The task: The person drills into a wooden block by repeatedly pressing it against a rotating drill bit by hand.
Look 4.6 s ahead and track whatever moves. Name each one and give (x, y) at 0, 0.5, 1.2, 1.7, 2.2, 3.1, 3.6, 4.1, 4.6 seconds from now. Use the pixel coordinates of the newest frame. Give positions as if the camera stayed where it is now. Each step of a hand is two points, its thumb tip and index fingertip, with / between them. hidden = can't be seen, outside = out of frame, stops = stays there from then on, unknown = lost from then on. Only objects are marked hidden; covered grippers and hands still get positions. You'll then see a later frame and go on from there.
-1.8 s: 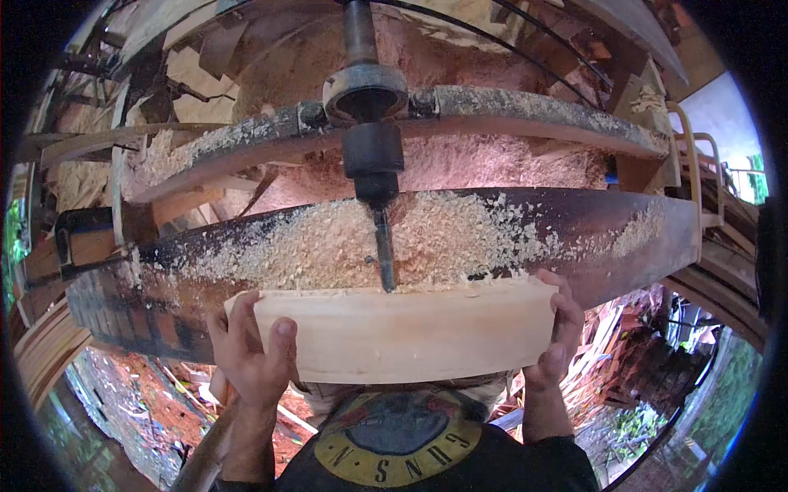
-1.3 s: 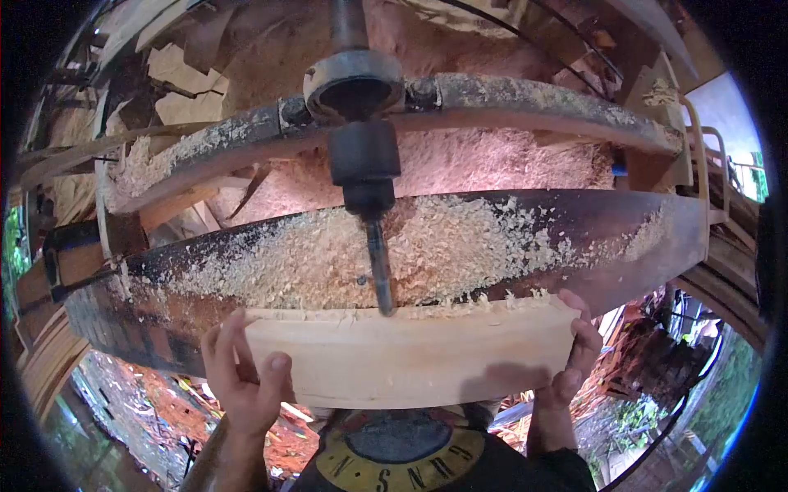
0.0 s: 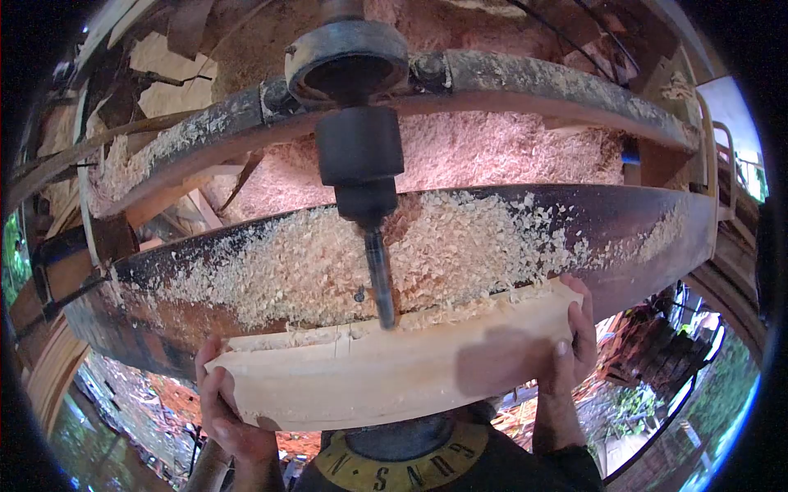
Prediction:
pale rectangular wooden block: (400, 370) (407, 369) (405, 363) (412, 358) (410, 384) (410, 376) (413, 369) (405, 368) (413, 366)
left hand: (217, 423)/(220, 361) (213, 416)/(216, 365) (200, 399)/(198, 341) (186, 380)/(190, 323) (230, 417)/(216, 366) (227, 411)/(220, 362) (220, 398)/(213, 353) (234, 403)/(214, 360) (244, 404)/(220, 365)
right hand: (563, 350)/(572, 302) (569, 342)/(572, 300) (567, 321)/(573, 288) (569, 308)/(579, 265) (564, 337)/(574, 291) (574, 332)/(587, 286) (575, 325)/(579, 277) (572, 316)/(583, 272) (579, 306)/(590, 261)

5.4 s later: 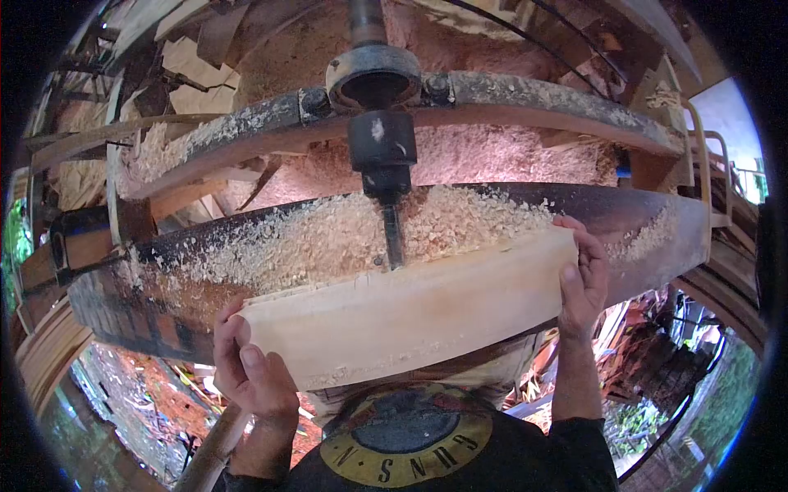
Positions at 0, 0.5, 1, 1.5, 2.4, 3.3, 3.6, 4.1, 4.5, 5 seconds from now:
pale rectangular wooden block: (416, 315) (417, 315) (418, 344) (421, 332) (427, 305) (436, 318) (441, 330) (431, 333) (420, 329) (423, 334)
left hand: (245, 352)/(234, 313) (242, 336)/(232, 295) (264, 379)/(243, 331) (263, 377)/(246, 326) (258, 339)/(249, 295) (254, 339)/(250, 300) (262, 354)/(250, 312) (249, 354)/(236, 314) (250, 351)/(232, 308) (261, 355)/(238, 312)
right hand: (569, 266)/(577, 231) (567, 269)/(576, 236) (571, 303)/(579, 268) (570, 308)/(582, 275) (579, 286)/(588, 254) (577, 297)/(586, 266) (576, 307)/(584, 277) (568, 305)/(578, 274) (565, 300)/(577, 269) (571, 304)/(580, 271)

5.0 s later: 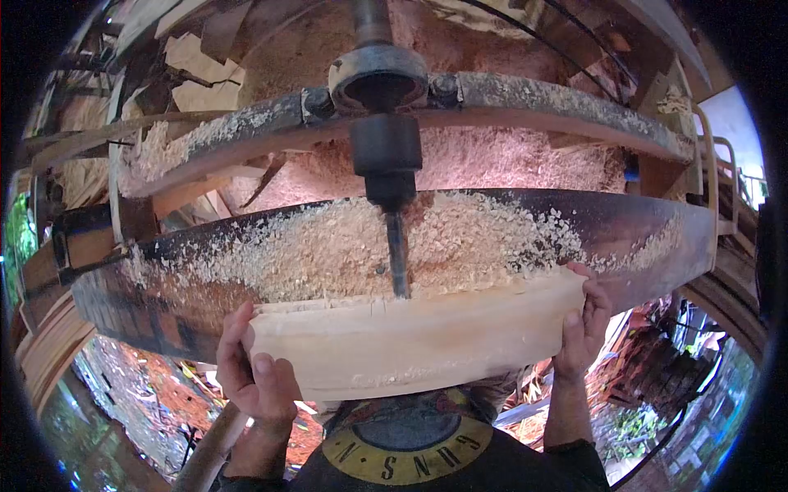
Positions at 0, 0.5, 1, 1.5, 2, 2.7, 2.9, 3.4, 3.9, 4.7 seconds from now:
pale rectangular wooden block: (422, 343) (430, 324) (430, 339) (430, 344) (421, 340) (427, 333) (431, 336) (424, 334) (425, 337) (430, 339)
left hand: (260, 359)/(238, 315) (263, 336)/(239, 291) (257, 352)/(238, 311) (251, 361)/(240, 318) (253, 350)/(234, 310) (256, 342)/(241, 304) (261, 343)/(240, 305) (247, 337)/(229, 303) (246, 340)/(234, 303) (255, 342)/(238, 306)
right hand: (574, 314)/(585, 281) (582, 296)/(593, 265) (578, 305)/(589, 274) (572, 311)/(584, 280) (573, 303)/(584, 273) (577, 296)/(589, 267) (578, 297)/(589, 269) (573, 293)/(585, 263) (573, 294)/(586, 266) (578, 296)/(588, 268)

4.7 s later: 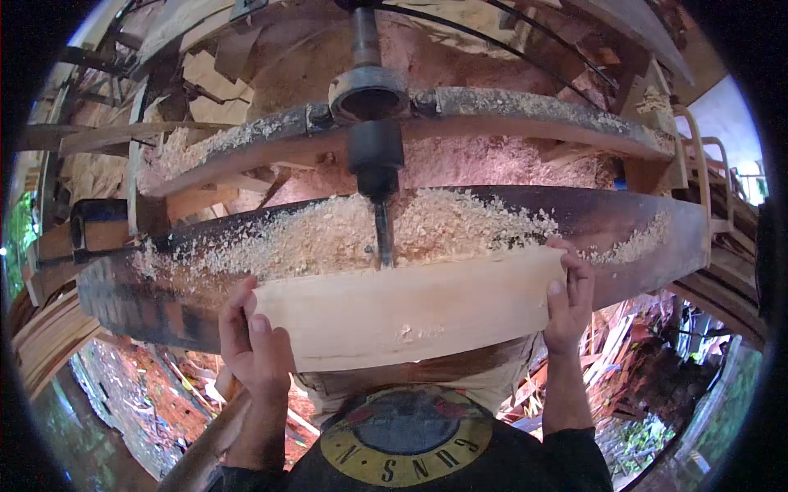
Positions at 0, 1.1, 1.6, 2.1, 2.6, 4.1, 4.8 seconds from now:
pale rectangular wooden block: (414, 312) (411, 307) (395, 316) (396, 321) (389, 323) (384, 316) (346, 317)
left hand: (257, 313)/(244, 283) (256, 303)/(242, 271) (248, 318)/(235, 289) (243, 324)/(229, 294) (241, 321)/(227, 294) (232, 313)/(226, 285) (197, 302)/(192, 279)
right hand: (557, 280)/(565, 253) (558, 281)/(565, 253) (543, 293)/(554, 261) (539, 299)/(551, 259) (537, 302)/(549, 263) (524, 320)/(528, 273) (476, 325)/(482, 284)

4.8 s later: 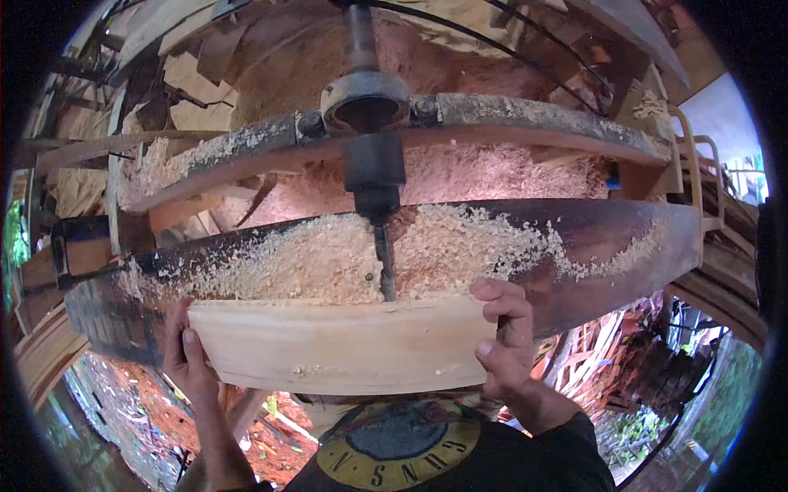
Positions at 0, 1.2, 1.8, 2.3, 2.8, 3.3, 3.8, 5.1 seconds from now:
pale rectangular wooden block: (347, 346) (393, 343) (431, 343) (360, 344) (400, 337) (419, 336) (386, 334) (425, 332)
left hand: (187, 329)/(180, 304) (235, 338)/(222, 304) (269, 338)/(259, 302) (199, 328)/(192, 303) (235, 332)/(225, 301) (263, 333)/(251, 298) (226, 326)/(217, 293) (259, 330)/(248, 296)
right hand: (482, 349)/(488, 308) (551, 328)/(558, 290) (583, 335)/(590, 294) (508, 340)/(515, 299) (558, 322)/(564, 278) (591, 313)/(590, 267) (549, 324)/(554, 279) (591, 303)/(587, 265)

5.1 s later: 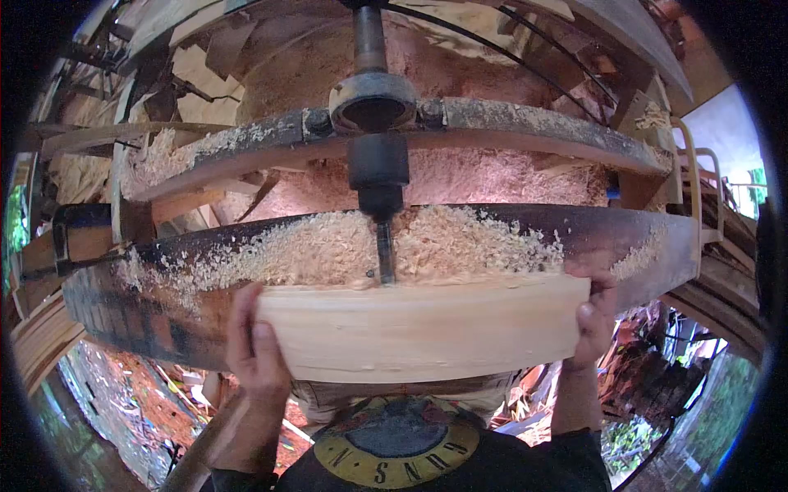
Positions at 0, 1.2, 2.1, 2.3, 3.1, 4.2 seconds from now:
pale rectangular wooden block: (425, 331) (451, 330) (365, 330) (366, 330) (354, 335) (357, 334)
left hand: (259, 323)/(250, 289) (255, 316)/(249, 286) (189, 303)/(186, 278) (191, 307)/(185, 283) (193, 318)/(188, 295) (188, 313)/(181, 290)
right hand: (588, 308)/(585, 271) (587, 311)/(590, 277) (505, 320)/(516, 280) (504, 317)/(515, 278) (499, 313)/(509, 278) (499, 308)/(508, 287)

